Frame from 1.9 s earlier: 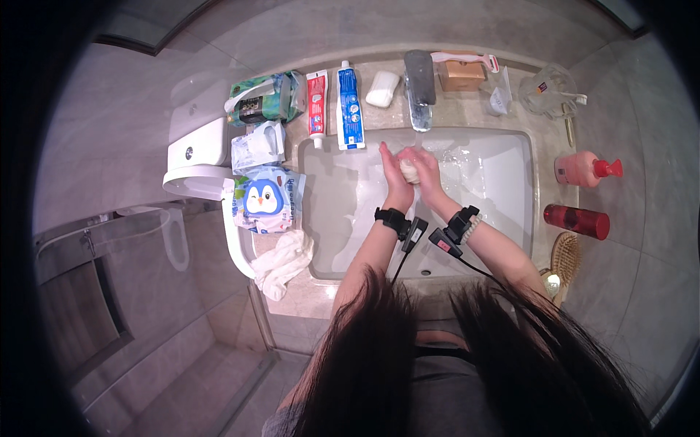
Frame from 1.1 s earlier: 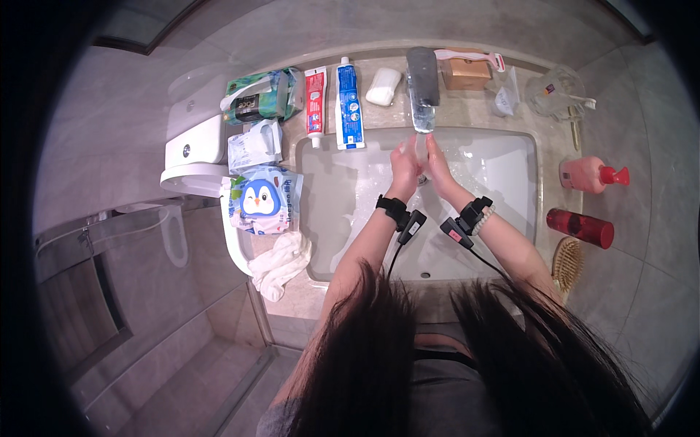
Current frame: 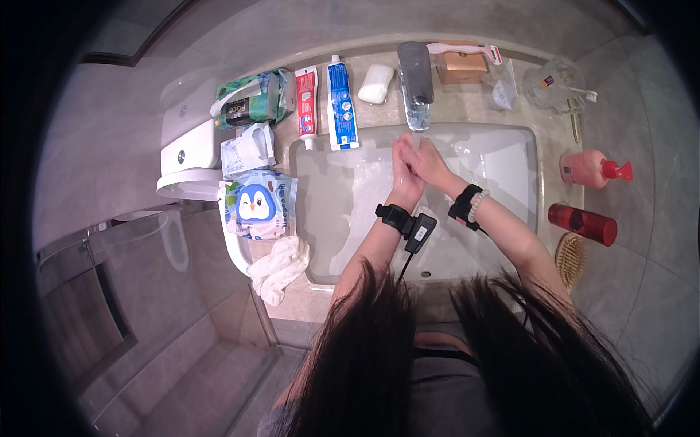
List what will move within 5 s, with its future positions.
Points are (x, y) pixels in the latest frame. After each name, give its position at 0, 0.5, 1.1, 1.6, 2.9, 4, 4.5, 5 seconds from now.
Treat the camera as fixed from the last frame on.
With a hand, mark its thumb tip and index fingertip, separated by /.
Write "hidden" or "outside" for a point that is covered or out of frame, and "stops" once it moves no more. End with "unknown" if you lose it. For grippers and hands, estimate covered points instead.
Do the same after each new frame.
small wet white cloth: (412, 167) (418, 168) (413, 164) (409, 162) (402, 152) hidden (410, 158) (409, 155)
right hand: (401, 148)/(402, 140) (423, 133)/(404, 140) (395, 155)/(400, 157) (416, 137)/(404, 138) (424, 137)/(417, 136) (399, 154)/(402, 153) (418, 136)/(406, 135) (399, 149)/(399, 144)

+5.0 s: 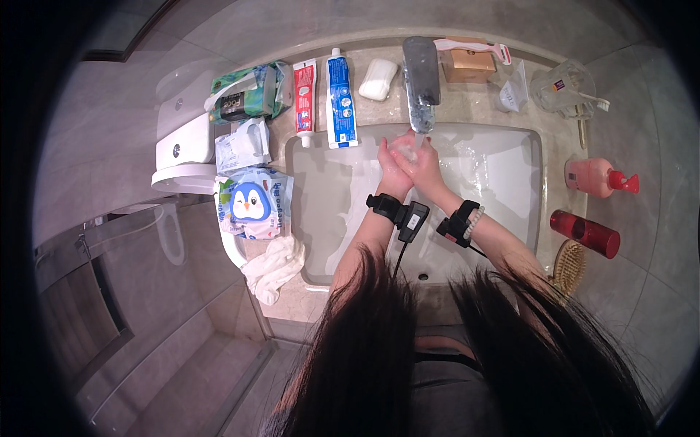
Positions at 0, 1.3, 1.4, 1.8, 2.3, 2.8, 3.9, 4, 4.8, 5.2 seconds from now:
small wet white cloth: (409, 154) (421, 159) (414, 157) (410, 153) (405, 148) (392, 165) (426, 213) (428, 215) (427, 217) (429, 204)
left hand: (390, 139)/(415, 133) (400, 143)/(408, 134) (394, 143)/(407, 132) (398, 141)/(423, 139) (403, 141)/(411, 139) (381, 146)/(393, 151) (405, 174)/(450, 180) (406, 173)/(450, 179) (422, 189)/(431, 180) (429, 171)/(430, 176)
right hand: (400, 148)/(399, 143) (425, 136)/(410, 137) (419, 138)/(409, 136) (394, 154)/(395, 151) (417, 150)/(417, 136) (455, 127)/(448, 105) (415, 218)/(418, 214) (416, 217)/(418, 212) (432, 210)/(441, 176) (441, 177)/(414, 179)

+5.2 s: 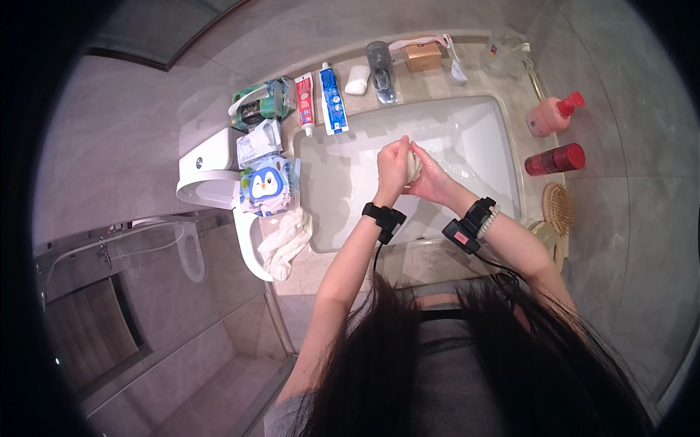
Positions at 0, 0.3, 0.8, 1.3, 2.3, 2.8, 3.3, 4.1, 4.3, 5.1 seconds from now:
small wet white cloth: (411, 167) (405, 125) (392, 126) (395, 131) (401, 142) (395, 139) (389, 135) (376, 147) (376, 146) hidden
left hand: (405, 139)/(409, 145) (379, 101)/(374, 100) (363, 81)/(374, 90) (372, 126)/(396, 117) (385, 128)/(390, 128) (374, 134)/(396, 124) (373, 129)/(392, 121) (364, 134)/(379, 127) (362, 134)/(381, 124) (373, 140)/(402, 139)
right hand: (417, 143)/(396, 149) (416, 108)/(395, 112) (400, 108)/(382, 111) (381, 131)/(381, 129) (405, 124)/(392, 131) (381, 140)/(381, 135) (384, 128)/(389, 125) (405, 74)/(393, 63) (407, 104)/(397, 85) (378, 161)/(382, 160)

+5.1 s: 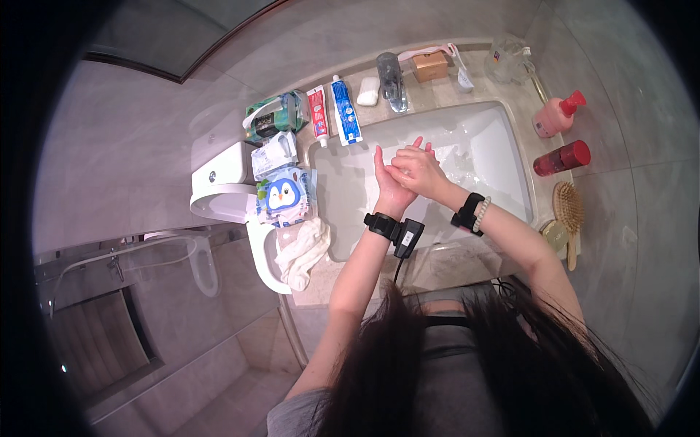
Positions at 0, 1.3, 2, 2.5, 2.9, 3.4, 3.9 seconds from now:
small wet white cloth: hidden hidden hidden (435, 169) (423, 176) (412, 193) (402, 208)
left hand: (387, 150)/(415, 147) (385, 150)/(412, 150) (400, 162)/(417, 159) (427, 154)/(430, 156) (390, 151)/(418, 145) (392, 155)/(416, 152) (402, 171)/(422, 173)
right hand: (393, 169)/(397, 168) (388, 168)/(391, 170) (406, 172)/(411, 145) (445, 149)/(421, 162) (411, 173)/(413, 172) (398, 187)/(402, 190) (401, 184)/(413, 165)

